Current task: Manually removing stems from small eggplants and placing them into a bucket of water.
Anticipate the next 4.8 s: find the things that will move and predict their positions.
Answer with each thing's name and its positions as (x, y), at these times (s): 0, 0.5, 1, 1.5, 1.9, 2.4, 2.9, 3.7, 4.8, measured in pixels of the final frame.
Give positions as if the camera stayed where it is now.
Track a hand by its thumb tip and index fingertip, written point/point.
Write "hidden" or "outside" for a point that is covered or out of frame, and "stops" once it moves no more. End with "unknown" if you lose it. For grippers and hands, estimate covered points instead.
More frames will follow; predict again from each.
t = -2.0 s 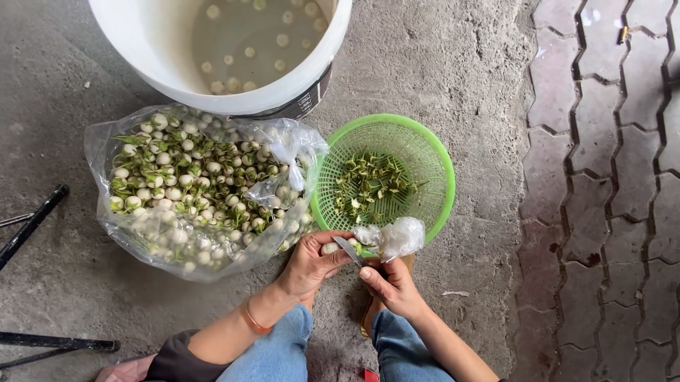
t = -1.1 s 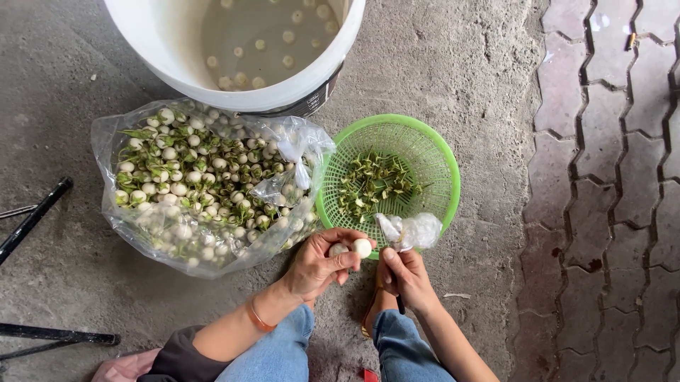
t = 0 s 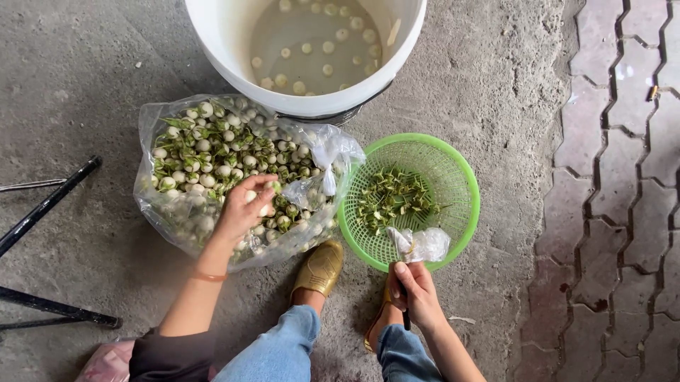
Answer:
small knife with dark handle: (402, 278) (382, 275) (383, 275) (400, 276) (401, 274) (399, 288) (411, 275) (393, 281) (410, 271)
small white eggplant: (250, 196) (349, 247) (353, 259) (353, 250) (353, 245) (349, 249) (261, 203) (252, 205) (349, 262)
small white eggplant: (262, 210) (358, 269) (361, 270) (363, 271) (363, 262) hidden hidden hidden (356, 285)
small white eggplant: (273, 188) (376, 252) (385, 265) (378, 253) (378, 243) (377, 253) hidden hidden (365, 263)
small white eggplant: hidden hidden hidden hidden hidden hidden hidden (277, 197) (380, 267)
left hand: (275, 197)/(278, 185) (372, 261)/(378, 246) (380, 278)/(383, 260) (372, 259)/(378, 246) (372, 249)/(377, 239) (380, 267)/(381, 246) (290, 205)/(286, 200) (279, 206)/(277, 190) (373, 277)/(385, 258)
right hand: (397, 263)/(396, 293) (385, 284)/(370, 272) (387, 285)/(384, 283) (396, 281)/(385, 278) (400, 279)/(403, 254) (396, 281)/(397, 305) (411, 268)/(406, 296) (385, 275)/(384, 287) (410, 271)/(399, 253)

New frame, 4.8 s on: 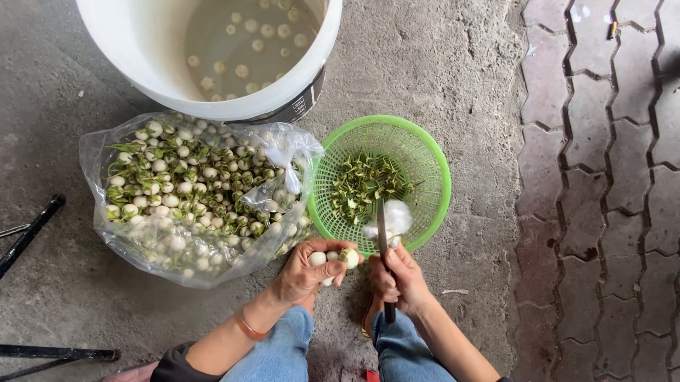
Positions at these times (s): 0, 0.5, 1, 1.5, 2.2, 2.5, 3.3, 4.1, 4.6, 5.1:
small knife with dark handle: (385, 256) (381, 267) (384, 263) (378, 238) (365, 246) (367, 245) (367, 257) (389, 261) (397, 258) (384, 256)
small white eggplant: (317, 259) (316, 247) (301, 230) hidden hidden hidden hidden hidden hidden hidden
small white eggplant: (326, 280) (326, 268) (314, 250) hidden hidden hidden hidden hidden hidden hidden
small white eggplant: (333, 257) (332, 243) hidden hidden hidden hidden hidden hidden hidden hidden
small white eggplant: (348, 258) (349, 243) (333, 222) hidden hidden hidden hidden hidden hidden hidden
small white eggplant: hidden hidden hidden hidden hidden (204, 175) (364, 236) (362, 227) (301, 219) hidden
left hand: (342, 269)/(353, 248) (347, 255)/(351, 237) (325, 231)/(335, 212) (211, 155)/(204, 144) (211, 197)/(215, 188) (212, 177)/(200, 165) (357, 246)/(362, 228) (359, 236)/(366, 220) (313, 223)/(312, 209) (233, 196)/(232, 187)
right hand: (384, 256)/(372, 239) (374, 257)/(378, 278) (376, 250)/(380, 276) (374, 237)/(374, 248) (360, 240)/(366, 256) (361, 241)/(368, 263) (371, 268)/(369, 272) (386, 251)/(379, 253) (385, 246)/(391, 273) (377, 247)/(382, 276)

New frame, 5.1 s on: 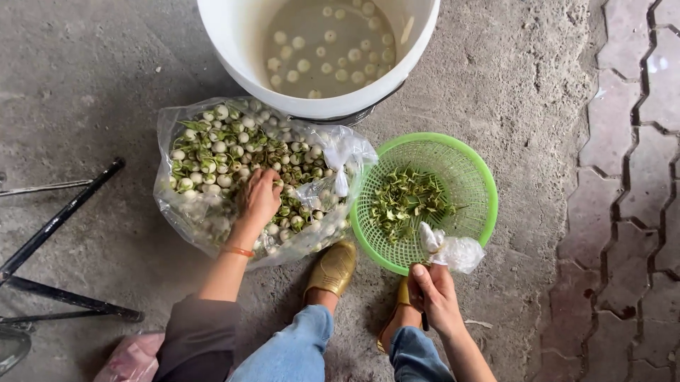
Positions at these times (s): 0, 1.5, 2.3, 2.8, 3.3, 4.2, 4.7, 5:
small knife with dark handle: (422, 276) (409, 288) (419, 281) (433, 273) (428, 274) (402, 273) (421, 283) (426, 283)
small white eggplant: hidden hidden hidden hidden (275, 174) (402, 255) (406, 249) (405, 257)
left hand: (277, 191)/(277, 182) (400, 274)/(403, 269) (403, 278)/(410, 268) (282, 189)/(279, 178) (283, 181)/(277, 173) (399, 266)/(404, 246) stops
right hand: (417, 266)/(417, 295) (413, 289)/(401, 277) (420, 279)/(410, 285) (435, 266)/(426, 296) (429, 262)/(420, 289) (406, 281)/(403, 277) (418, 281)/(408, 278) (422, 276)/(419, 300)

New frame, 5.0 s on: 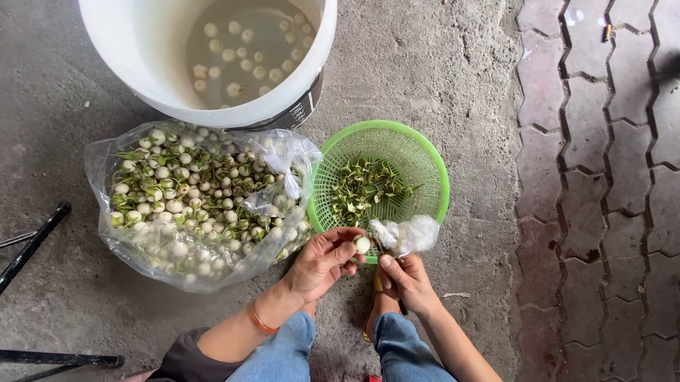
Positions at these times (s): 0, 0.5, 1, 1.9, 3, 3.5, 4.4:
small knife with dark handle: (388, 265) (385, 269) (377, 268) (368, 272) (381, 266) (381, 270) (386, 267)
small white eggplant: (361, 244) (353, 242) (331, 244) hidden hidden hidden hidden
small white eggplant: hidden hidden hidden (299, 215) (356, 258) (349, 250) (271, 219)
left hand: (353, 250)/(361, 233) (351, 255)/(353, 234) (332, 252)/(338, 237) (294, 221)/(301, 211) (352, 265)/(358, 247) (350, 260)/(349, 241) (261, 227)/(268, 215)
right hand: (382, 259)/(385, 283) (378, 259)/(382, 283) (374, 262)/(379, 288) (359, 270)/(362, 282) (379, 266)/(369, 254) (375, 271)/(373, 280) (378, 260)/(382, 279)

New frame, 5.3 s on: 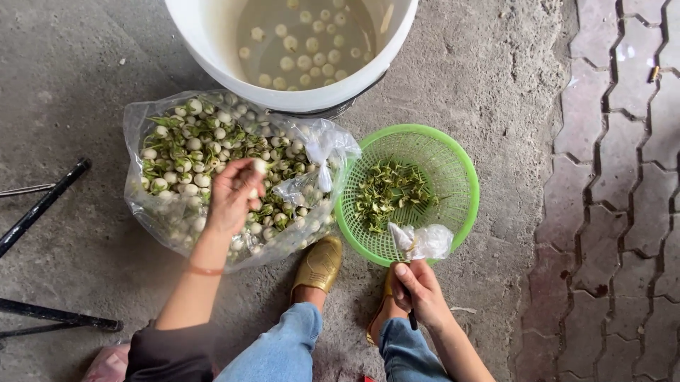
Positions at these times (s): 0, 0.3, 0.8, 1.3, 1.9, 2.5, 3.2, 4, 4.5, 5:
small knife with dark handle: (402, 276) (382, 282) (382, 275) (405, 280) (393, 272) (435, 278) (432, 278) (392, 277) (397, 265) (396, 270)
small white eggplant: (259, 167) (357, 236) (382, 258) (386, 250) (381, 245) hidden hidden hidden hidden hidden
left hand: (262, 178)/(262, 169) (346, 247)/(361, 229) (375, 272)/(382, 250) (379, 258)/(385, 246) (379, 250)/(378, 235) (268, 125)/(239, 92) (249, 222)/(250, 203) (385, 260)/(389, 241) (397, 266)/(398, 253) (379, 250)/(387, 240)
right hand: (397, 266)/(400, 296) (380, 285)/(380, 302) (386, 287)/(383, 267) (405, 277)/(395, 269) (396, 272)/(390, 277) (435, 258)/(427, 289) (431, 264)/(422, 290) (390, 278)/(390, 298) (399, 267)/(396, 272) (392, 276)/(393, 294)

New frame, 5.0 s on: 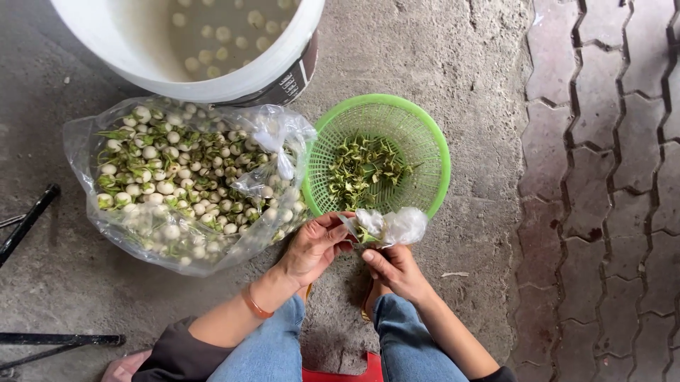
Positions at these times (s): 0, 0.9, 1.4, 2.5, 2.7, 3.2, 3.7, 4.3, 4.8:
small knife with dark handle: (363, 245) (382, 240) (346, 252) (372, 254) (378, 253) (377, 248) (376, 247) (355, 247) (354, 252)
small white eggplant: (352, 225) hidden hidden hidden (321, 249) hidden hidden hidden hidden
small white eggplant: hidden hidden (330, 223) (349, 236) (332, 232) hidden hidden hidden hidden
left hand: (345, 228)/(354, 216) (223, 167)/(219, 161) (325, 231)/(330, 213) (344, 245)/(346, 231) (325, 235)/(338, 225) (210, 171)/(196, 166) (209, 171)/(202, 167) (342, 236)/(347, 221) (338, 245)/(349, 231)
right hand: (360, 252)/(363, 269) (378, 230)/(379, 261) (347, 257)/(342, 252) (365, 253)/(370, 268) (371, 242)/(372, 227) (369, 235)/(367, 226) (367, 235)/(372, 242) (356, 253)/(364, 273) (359, 262)/(354, 242)

